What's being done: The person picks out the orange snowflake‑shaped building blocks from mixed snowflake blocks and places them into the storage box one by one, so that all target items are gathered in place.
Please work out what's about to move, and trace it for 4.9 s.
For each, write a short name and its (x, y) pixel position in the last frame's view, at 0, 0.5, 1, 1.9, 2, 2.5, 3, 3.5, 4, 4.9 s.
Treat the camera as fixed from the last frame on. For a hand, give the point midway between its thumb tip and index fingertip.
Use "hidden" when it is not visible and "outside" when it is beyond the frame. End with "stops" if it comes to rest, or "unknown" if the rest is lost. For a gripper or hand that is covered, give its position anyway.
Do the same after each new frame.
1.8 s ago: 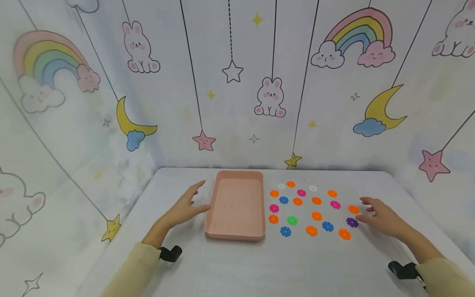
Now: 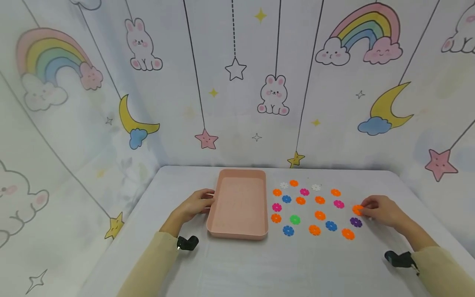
orange snowflake block: (358, 210) (351, 208) (337, 207) (320, 206) (318, 206) (305, 207) (289, 209) (269, 214) (251, 214) (225, 217)
right hand: (364, 210) (355, 207) (340, 206) (324, 205) (321, 206) (309, 207) (293, 209) (273, 214) (254, 214) (228, 217)

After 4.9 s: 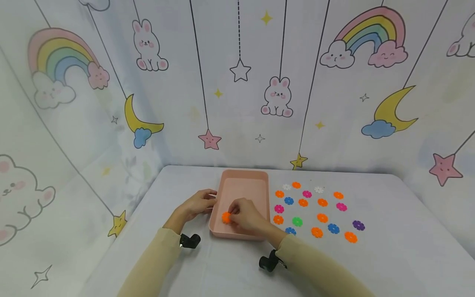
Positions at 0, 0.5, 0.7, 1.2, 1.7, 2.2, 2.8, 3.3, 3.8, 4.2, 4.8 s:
right hand: (230, 218) (225, 220) (226, 220) (229, 220) (250, 215) (278, 200) (299, 184) (300, 185) (300, 187) (301, 184) (293, 182)

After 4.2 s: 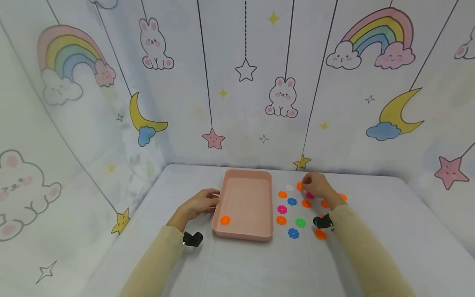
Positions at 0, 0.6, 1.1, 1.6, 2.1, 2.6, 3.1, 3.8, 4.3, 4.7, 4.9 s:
orange snowflake block: (301, 186) (293, 183) (282, 190) (268, 196) (249, 203) (240, 212) (238, 220) stops
right hand: (304, 185) (297, 183) (285, 190) (271, 196) (253, 202) (244, 212) (240, 219) (244, 218) (269, 210) (302, 196) (315, 191)

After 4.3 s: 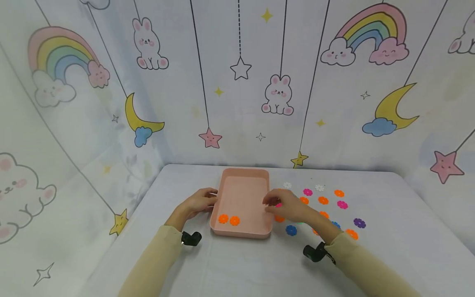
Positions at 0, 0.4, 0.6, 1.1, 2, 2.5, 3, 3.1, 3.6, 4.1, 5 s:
orange snowflake block: (339, 193) (339, 193) (339, 193) (339, 193) (339, 193) (338, 193) (338, 193) (337, 191) (321, 187) (296, 190) (255, 212)
right hand: (267, 208) (299, 193) (312, 188) (340, 188) (343, 196) (344, 196) (344, 193) (342, 192) (326, 187) (300, 191) (258, 212)

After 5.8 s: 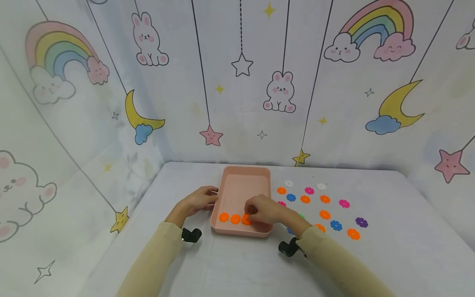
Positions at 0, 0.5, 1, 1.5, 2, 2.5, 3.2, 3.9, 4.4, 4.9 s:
orange snowflake block: (325, 199) (325, 199) (325, 199) (325, 199) (325, 199) (325, 199) (325, 198) (318, 196) (298, 193) (266, 200)
right hand: (248, 218) (248, 217) (268, 211) (304, 198) (324, 194) (330, 199) (330, 200) (321, 196) (302, 193) (269, 200)

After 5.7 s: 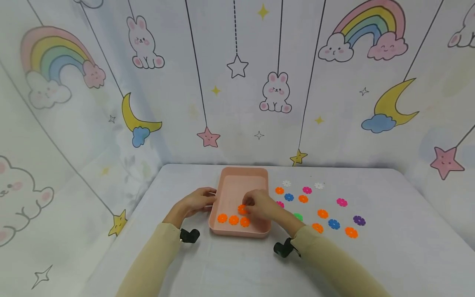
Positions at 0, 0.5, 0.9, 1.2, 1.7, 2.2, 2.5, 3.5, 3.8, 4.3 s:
orange snowflake block: (304, 199) (304, 199) (304, 199) (304, 199) (304, 199) (304, 199) (302, 198) (298, 196) (288, 195) (261, 198)
right hand: (245, 208) (243, 209) (248, 204) (268, 195) (298, 192) (306, 197) (306, 199) (302, 196) (291, 194) (265, 198)

